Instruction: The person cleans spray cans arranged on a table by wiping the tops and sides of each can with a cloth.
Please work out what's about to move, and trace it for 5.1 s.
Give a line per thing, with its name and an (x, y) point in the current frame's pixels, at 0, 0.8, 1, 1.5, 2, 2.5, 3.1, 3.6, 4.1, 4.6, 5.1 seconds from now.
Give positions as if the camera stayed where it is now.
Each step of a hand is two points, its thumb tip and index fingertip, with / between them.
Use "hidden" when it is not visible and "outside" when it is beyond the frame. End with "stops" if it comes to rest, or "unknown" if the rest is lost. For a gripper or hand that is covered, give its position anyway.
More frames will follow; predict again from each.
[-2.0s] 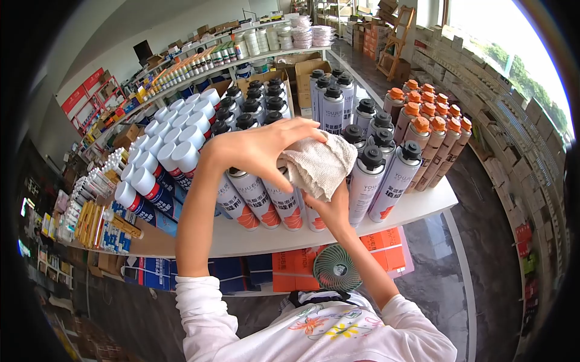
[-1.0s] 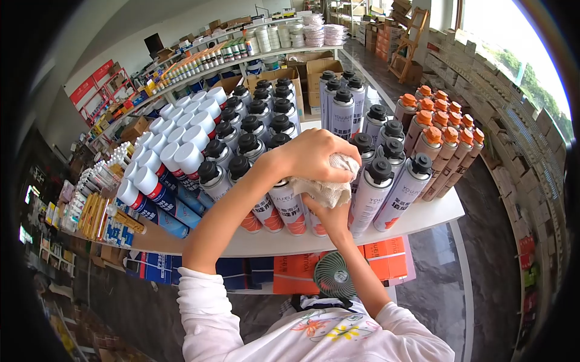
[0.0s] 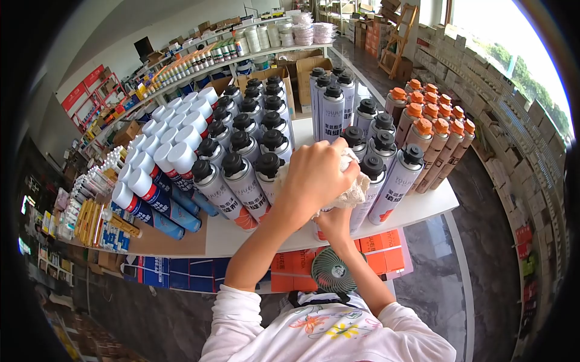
off-white cleaning cloth: (352, 185) (347, 193) (344, 196) (345, 190) (343, 195) (338, 188) (330, 190) (320, 187) (322, 194) (287, 220) (301, 209)
white spray can with black cap: (321, 232) (319, 235) (320, 236) (318, 237) (320, 239) (320, 234) (319, 233) (318, 238) (319, 239) (319, 208) (325, 206)
left hand: (352, 169)/(346, 156) (347, 171)/(339, 162) (348, 175)/(345, 164) (346, 170)/(342, 158) (349, 180)/(352, 165) (336, 170)/(341, 146) (332, 173)/(333, 143) (314, 168)/(305, 148) (318, 181)/(308, 160) (278, 211)/(261, 186) (302, 193)/(296, 172)
right hand: (307, 206)/(321, 183) (304, 217)/(317, 192) (304, 227)/(309, 201) (302, 216)/(317, 186) (303, 219)/(318, 192) (304, 217)/(320, 183) (303, 218)/(321, 185) (299, 214)/(321, 186) (303, 209)/(324, 183) (300, 211)/(328, 191) (308, 207)/(329, 191)

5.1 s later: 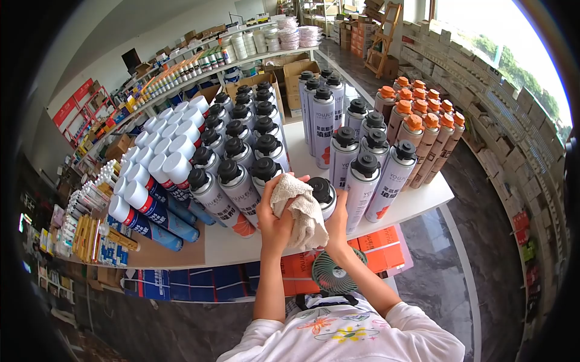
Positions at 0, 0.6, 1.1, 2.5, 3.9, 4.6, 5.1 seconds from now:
off-white cleaning cloth: (300, 211) (303, 211) (304, 212) (298, 215) (301, 224) (297, 218) (291, 216)
white spray can with black cap: (323, 206) (324, 204) (324, 203) (321, 208) (313, 201) stops
left hand: (300, 195)/(292, 175) (300, 195)/(290, 178) (296, 195)/(289, 169) (299, 197)/(293, 185) (305, 205)/(293, 187) (296, 200)/(288, 195) (285, 194)/(284, 191)
right hand: (305, 209)/(326, 192) (308, 207)/(325, 192) (306, 210)/(325, 191) (305, 214)/(326, 178) (309, 216)/(317, 184) unknown

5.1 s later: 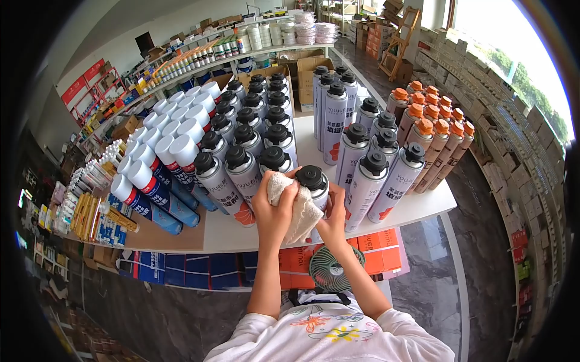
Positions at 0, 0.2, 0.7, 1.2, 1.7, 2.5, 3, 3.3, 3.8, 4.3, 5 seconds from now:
off-white cleaning cloth: (295, 207) (299, 209) (271, 217) (277, 225) (283, 224) (298, 220) (307, 219) (303, 215) (303, 215) (307, 215) (302, 217)
white spray can with black cap: (314, 197) (314, 197) (312, 204) (313, 205) (313, 209) (314, 195) stops
left hand: (292, 184)/(291, 181) (297, 186)/(294, 182) (255, 195)/(254, 191) (264, 204)/(263, 198) (271, 201)/(268, 201) (293, 200)/(287, 192) (304, 191)/(300, 172) (293, 186)/(297, 172) (292, 182)/(296, 169) (309, 181)/(304, 164) (301, 185)/(301, 165)
right hand: (302, 210)/(322, 184) (302, 209)/(323, 183) (306, 213)/(328, 174) (307, 214)/(322, 180) (300, 216)/(328, 190) (302, 216)/(323, 179) stops

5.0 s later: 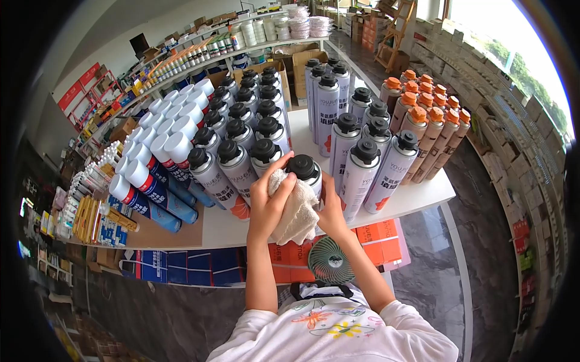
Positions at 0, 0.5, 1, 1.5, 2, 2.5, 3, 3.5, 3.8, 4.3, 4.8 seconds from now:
off-white cleaning cloth: (294, 207) (281, 220) (277, 229) (287, 227) (300, 201) (310, 202) (305, 206) (307, 199) (310, 199) (304, 200) (309, 202)
white spray can with black cap: (308, 183) (306, 194) (308, 191) (310, 187) (317, 180) (317, 169) (316, 178) (316, 171) (319, 173) (321, 180) (320, 175)
left hand: (291, 175)/(291, 156) (264, 192)/(270, 179) (261, 211)/(265, 198) (271, 207)/(275, 195) (290, 176)/(270, 163) (300, 193)/(285, 173) (293, 199)/(277, 178) (307, 178)/(293, 165) (308, 177)/(304, 158) (298, 174)/(300, 163) (301, 172)/(303, 162)
right hand: (298, 206)/(315, 171) (298, 213)/(320, 168) (294, 208)/(318, 182) (305, 202)/(324, 168) (305, 201)/(329, 174) (309, 203)/(327, 174) (307, 200)/(327, 175) (306, 196)/(318, 168) (310, 195)/(325, 169) (305, 196)/(323, 169) (312, 191)/(322, 170)

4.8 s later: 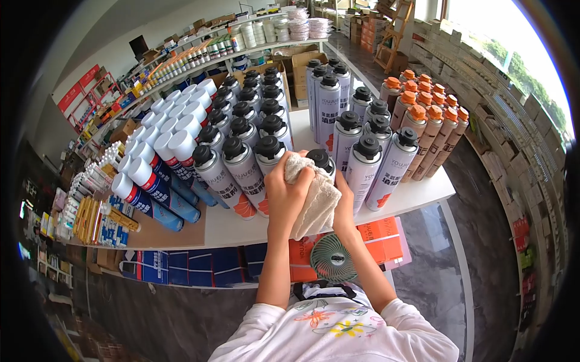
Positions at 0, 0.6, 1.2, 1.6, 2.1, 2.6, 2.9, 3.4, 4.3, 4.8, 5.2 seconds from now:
off-white cleaning cloth: (314, 196) (303, 189) (306, 188) (309, 186) (286, 224) (279, 225) (304, 214) (305, 209) (294, 205) (257, 225) (254, 233)
white spray can with black cap: (323, 172) (320, 181) (326, 196) (325, 221) (320, 190) (320, 192) (317, 183) stops
left hand: (306, 168)/(307, 157) (296, 164)/(292, 156) (309, 158)/(308, 147) (308, 149)/(304, 150) (285, 197)/(285, 189) (278, 198)/(280, 187) (306, 188)/(300, 157) (304, 179)/(307, 162) (294, 175)/(308, 158) (247, 201)/(253, 177) (241, 208)/(249, 188)
right hand: (316, 188)/(325, 167) (309, 191)/(327, 167) (305, 191)/(332, 167) (308, 195)/(332, 169) (303, 194)/(332, 168) (308, 206)/(324, 173) (300, 203)/(325, 182) (300, 203)/(327, 183) (298, 198)/(330, 183) (295, 190)/(325, 173) (301, 190)/(327, 169)

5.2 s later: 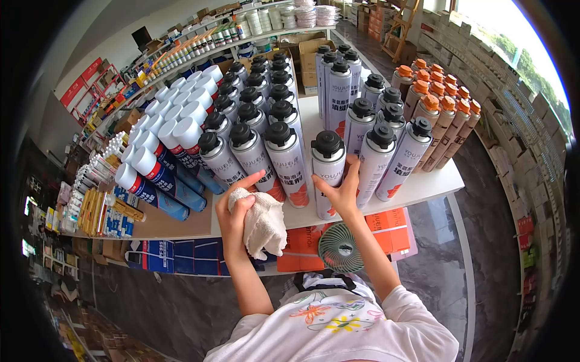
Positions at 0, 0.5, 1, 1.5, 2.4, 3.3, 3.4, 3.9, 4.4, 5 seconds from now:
off-white cleaning cloth: (263, 224) (269, 221) (293, 225) (303, 234) (332, 202) (326, 193) (324, 192) (318, 222) (304, 239) (284, 222)
left hand: (250, 198)/(258, 176) (256, 196)/(262, 178) (278, 213)/(264, 182) (302, 245)/(279, 213) (342, 221)/(346, 214) (339, 212)/(343, 203) (342, 209)/(346, 201) (317, 224)/(305, 208) (290, 242)/(296, 231) (281, 231)/(275, 211)
right hand: (312, 178)/(338, 158) (326, 192)/(362, 170) (295, 236)/(299, 216) (324, 224)/(326, 209) (321, 153)/(312, 144) (321, 153)/(319, 139) (322, 154)/(320, 140) (331, 156)/(318, 138) (333, 159)/(322, 140) (333, 160)/(320, 140)

